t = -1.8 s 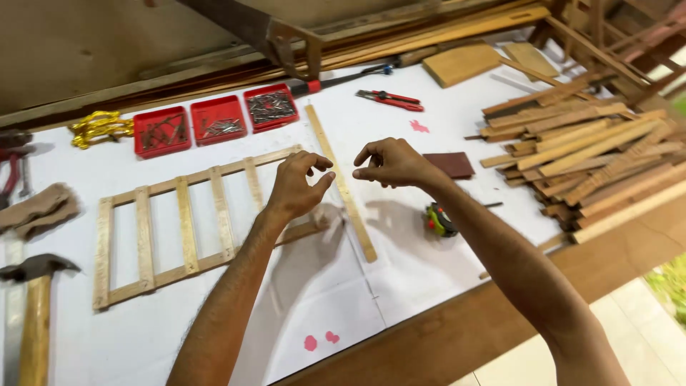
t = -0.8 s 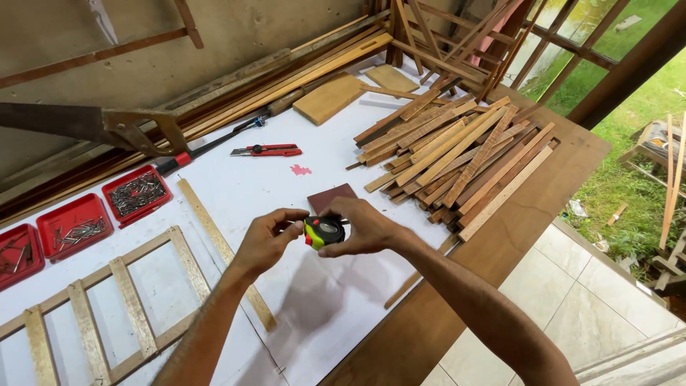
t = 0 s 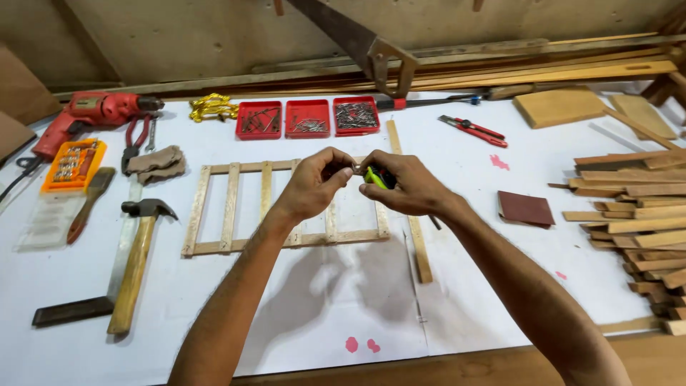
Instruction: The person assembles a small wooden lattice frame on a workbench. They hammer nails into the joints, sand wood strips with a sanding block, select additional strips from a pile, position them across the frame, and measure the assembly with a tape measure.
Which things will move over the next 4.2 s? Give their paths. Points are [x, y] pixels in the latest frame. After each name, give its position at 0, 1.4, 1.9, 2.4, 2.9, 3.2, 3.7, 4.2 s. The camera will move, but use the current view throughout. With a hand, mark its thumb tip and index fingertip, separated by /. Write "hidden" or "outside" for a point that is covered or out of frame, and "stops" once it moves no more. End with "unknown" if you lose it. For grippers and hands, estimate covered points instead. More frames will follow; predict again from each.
green and black tape measure: [377, 178] [370, 180] [384, 179] [482, 192] [558, 245] [557, 253] [567, 264] [567, 264]
left hand: [351, 172]/[354, 168] [295, 184]/[292, 180] [298, 174]/[297, 172] [425, 172]/[421, 166] [537, 239]/[534, 232] [537, 246]/[536, 236] [511, 216]/[516, 198] [398, 191]/[395, 173]
right hand: [362, 191]/[366, 173] [357, 193]/[359, 180] [366, 193]/[370, 170] [460, 210]/[481, 185] [540, 261]/[553, 235] [542, 266]/[557, 238] [522, 231]/[530, 209] [416, 204]/[419, 184]

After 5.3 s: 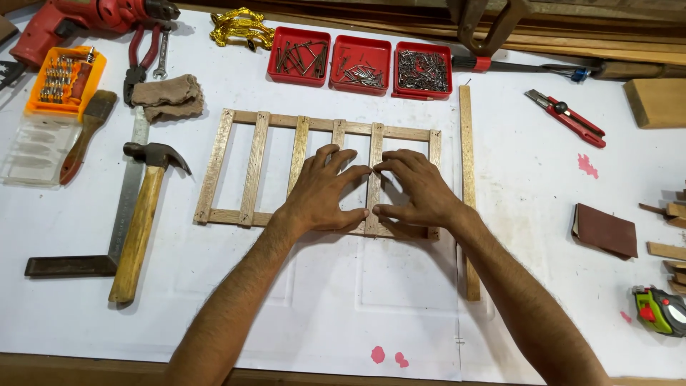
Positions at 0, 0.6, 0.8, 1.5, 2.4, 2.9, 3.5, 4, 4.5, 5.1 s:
small metal nail: hidden hidden hidden hidden hidden [451, 49] [440, 65] [503, 108] [520, 194] [220, 189]
left hand: [364, 215]/[367, 171] [373, 206]/[368, 161] [371, 174]/[367, 142] [402, 83]/[398, 68] [397, 71]/[407, 63] [403, 79]/[413, 66] [427, 71]/[429, 55] [492, 115]/[497, 93] [514, 207]/[503, 191] [189, 191]/[168, 194]
right hand: [375, 211]/[378, 168] [382, 209]/[389, 167] [404, 192]/[412, 160] [437, 82]/[438, 78] [442, 49]/[439, 47] [452, 50]/[449, 56] [450, 62]/[443, 71] [530, 99]/[514, 110] [533, 198]/[523, 198] [249, 189]/[268, 193]

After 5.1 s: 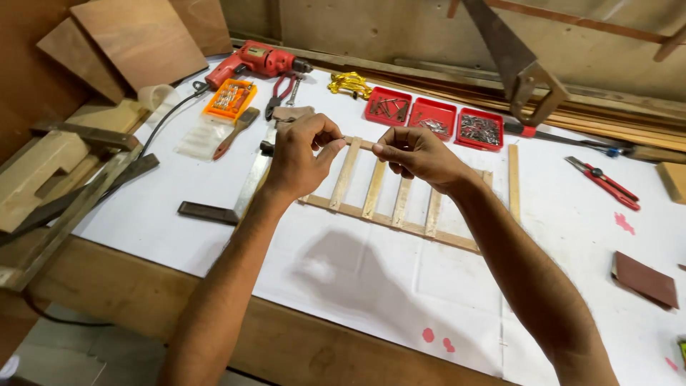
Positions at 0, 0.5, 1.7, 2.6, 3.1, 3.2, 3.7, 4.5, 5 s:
claw hammer with wooden handle: [268, 161] [268, 161] [349, 167] [511, 193] [480, 196] [480, 195] [482, 197] [473, 190] [481, 190]
small metal nail: [359, 145] [241, 148] [295, 131] [444, 152] [437, 166] stops
left hand: [344, 141]/[334, 139] [241, 148]/[237, 147] [290, 135]/[288, 133] [443, 153]/[442, 151] [435, 167]/[435, 164] [435, 169]/[434, 164] [434, 170]/[433, 166] [429, 172]/[430, 170] [434, 183]/[430, 169]
right hand: [375, 148]/[380, 158] [259, 171]/[275, 178] [328, 163]/[329, 153] [499, 180]/[494, 179] [468, 185]/[469, 187] [469, 185]/[469, 187] [472, 186]/[471, 189] [464, 176]/[461, 185] [472, 175]/[469, 186]

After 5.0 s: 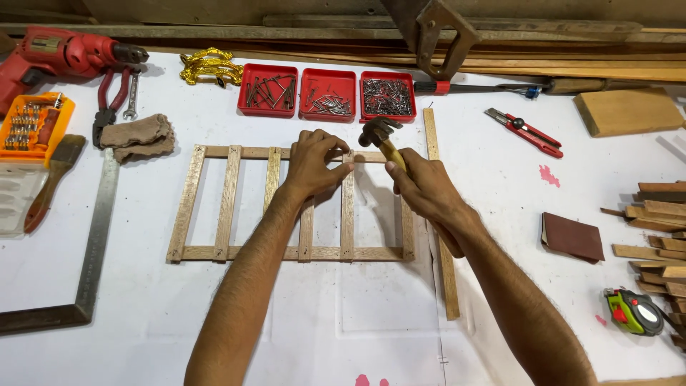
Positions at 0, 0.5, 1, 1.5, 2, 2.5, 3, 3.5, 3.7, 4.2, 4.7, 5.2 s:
green and black tape measure: [633, 311] [633, 311] [633, 311] [633, 311] [633, 311] [633, 311] [633, 311] [637, 315] [636, 310] [617, 282] [432, 251] [390, 251]
claw hammer with wooden handle: [405, 176] [395, 181] [387, 181] [387, 177] [481, 189] [529, 251] [518, 264] stops
left hand: [352, 170]/[345, 152] [353, 169]/[345, 150] [353, 165]/[344, 149] [352, 163]/[344, 147] [409, 174]/[405, 130] [500, 220]/[503, 201] [595, 273]/[598, 255] [608, 303]/[612, 280] [610, 296]/[608, 277] [580, 260]/[574, 241] [359, 243]/[354, 234] [324, 256]/[319, 249]
right hand: [390, 163]/[390, 171] [380, 168]/[382, 171] [374, 164]/[376, 169] [373, 167]/[377, 172] [468, 182]/[470, 179] [514, 234]/[530, 234] [615, 289]/[636, 276] [620, 329]/[647, 299] [621, 328]/[649, 304] [593, 303]/[617, 254] [415, 265]/[406, 240] [378, 257]/[374, 250]

